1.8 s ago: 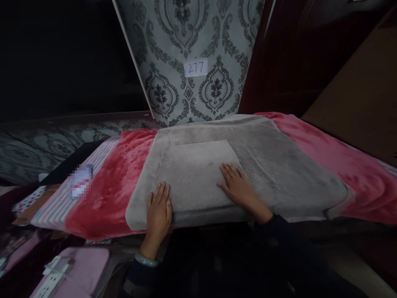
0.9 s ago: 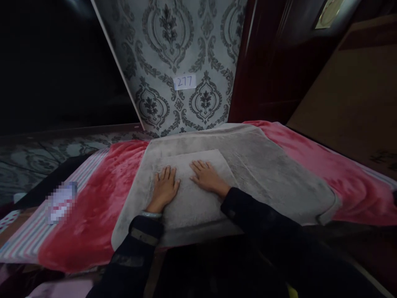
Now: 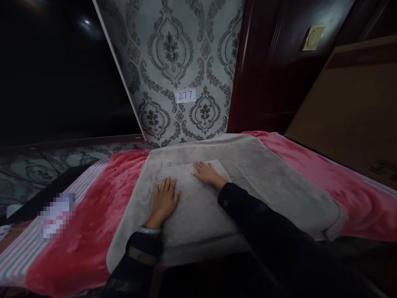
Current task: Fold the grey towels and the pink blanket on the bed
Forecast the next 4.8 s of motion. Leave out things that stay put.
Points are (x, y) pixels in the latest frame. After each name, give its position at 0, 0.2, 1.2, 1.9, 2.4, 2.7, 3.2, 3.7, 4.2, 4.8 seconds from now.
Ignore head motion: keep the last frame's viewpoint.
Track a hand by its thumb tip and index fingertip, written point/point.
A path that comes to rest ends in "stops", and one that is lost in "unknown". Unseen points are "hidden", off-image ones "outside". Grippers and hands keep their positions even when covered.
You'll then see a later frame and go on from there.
left hand: (177, 191)/(175, 180) (176, 191)/(174, 180) (180, 190)/(176, 179) (225, 254)/(223, 229) (171, 231)/(169, 213) (171, 233)/(169, 215) (169, 207)/(166, 192) stops
right hand: (193, 170)/(195, 162) (197, 170)/(200, 164) (209, 216)/(209, 197) (222, 211)/(219, 196) (172, 224)/(169, 207) (200, 219)/(198, 201) (173, 195)/(169, 184) (206, 183)/(206, 171) (183, 176)/(183, 168) (215, 181)/(217, 169)

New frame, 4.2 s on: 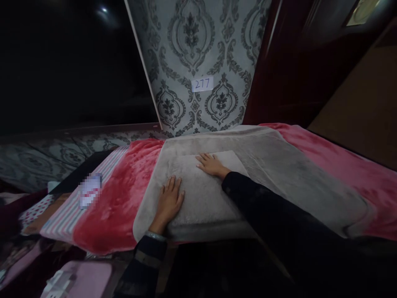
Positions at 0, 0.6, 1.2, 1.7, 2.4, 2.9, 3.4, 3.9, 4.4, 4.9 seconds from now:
small folded grey towel: (207, 185) (207, 185) (207, 185) (207, 185) (207, 185) (209, 186) (214, 155) (209, 189) (210, 185) (210, 185)
left hand: (181, 191)/(180, 179) (183, 190)/(181, 178) (183, 190)/(180, 178) (157, 204)/(173, 187) (157, 206)/(179, 190) (163, 197)/(177, 191) (164, 156)/(166, 152) (170, 162)/(167, 167) (195, 173)/(192, 163) (192, 171)/(191, 163)
right hand: (197, 164)/(196, 156) (229, 170)/(231, 158) (243, 214)/(238, 192) (264, 210)/(251, 187) (260, 198)/(241, 184) (261, 194)/(238, 182) (261, 146)/(255, 145) (244, 151)/(243, 157) (200, 182)/(197, 170) (232, 169)/(234, 159)

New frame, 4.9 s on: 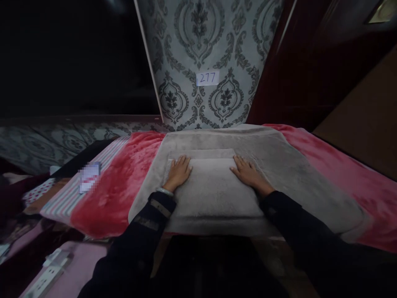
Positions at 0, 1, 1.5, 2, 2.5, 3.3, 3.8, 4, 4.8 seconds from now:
left hand: (191, 166)/(190, 158) (174, 180)/(176, 168) (183, 172)/(183, 162) (182, 170)/(182, 160) (207, 201)/(203, 185) (190, 197)/(185, 180) (178, 204)/(179, 188) (178, 204)/(180, 189) (176, 207)/(179, 194)
right hand: (231, 168)/(233, 158) (215, 184)/(217, 170) (196, 176)/(195, 163) (237, 171)/(240, 161) (219, 195)/(218, 180) (220, 196)/(219, 181) (180, 205)/(177, 189) (194, 209)/(194, 189) (185, 168)/(182, 159)

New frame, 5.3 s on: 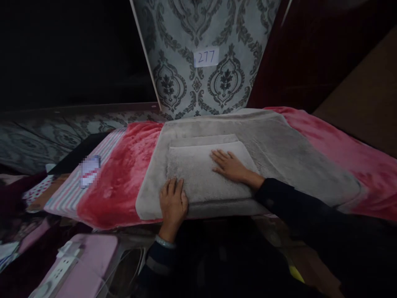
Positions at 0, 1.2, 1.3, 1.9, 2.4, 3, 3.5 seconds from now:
left hand: (182, 191)/(183, 180) (215, 199)/(219, 182) (213, 200)/(219, 183) (190, 203)/(190, 185) (182, 188)/(183, 175) (183, 184)/(183, 171) (196, 157)/(192, 148)
right hand: (213, 169)/(210, 156) (226, 199)/(219, 181) (229, 199)/(222, 181) (248, 195)/(245, 177) (186, 194)/(179, 179) (238, 175)/(236, 159) (213, 156)/(213, 145)

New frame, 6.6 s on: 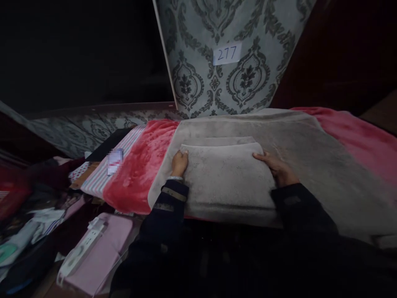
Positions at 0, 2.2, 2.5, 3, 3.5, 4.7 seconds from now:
small folded grey towel: (223, 172) (225, 130) (230, 148) (226, 170) stops
left hand: (185, 152)/(185, 153) (186, 115)/(183, 112) (183, 149)/(183, 145) (198, 165)/(199, 154) (221, 177)/(216, 162) (200, 180)/(201, 168)
right hand: (251, 156)/(246, 153) (275, 108)/(272, 105) (287, 154)/(279, 150) (261, 168)/(256, 155) (231, 178)/(234, 164) (225, 180)/(230, 166)

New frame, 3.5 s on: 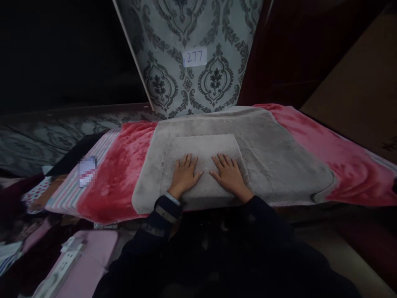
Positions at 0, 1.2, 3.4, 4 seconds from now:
small folded grey towel: (204, 164) (204, 164) (201, 165) (207, 153)
left hand: (201, 171)/(196, 158) (182, 177)/(183, 166) unknown
right hand: (210, 171)/(212, 157) (205, 173)/(208, 160) (234, 155)/(232, 158) (240, 115)/(236, 110)

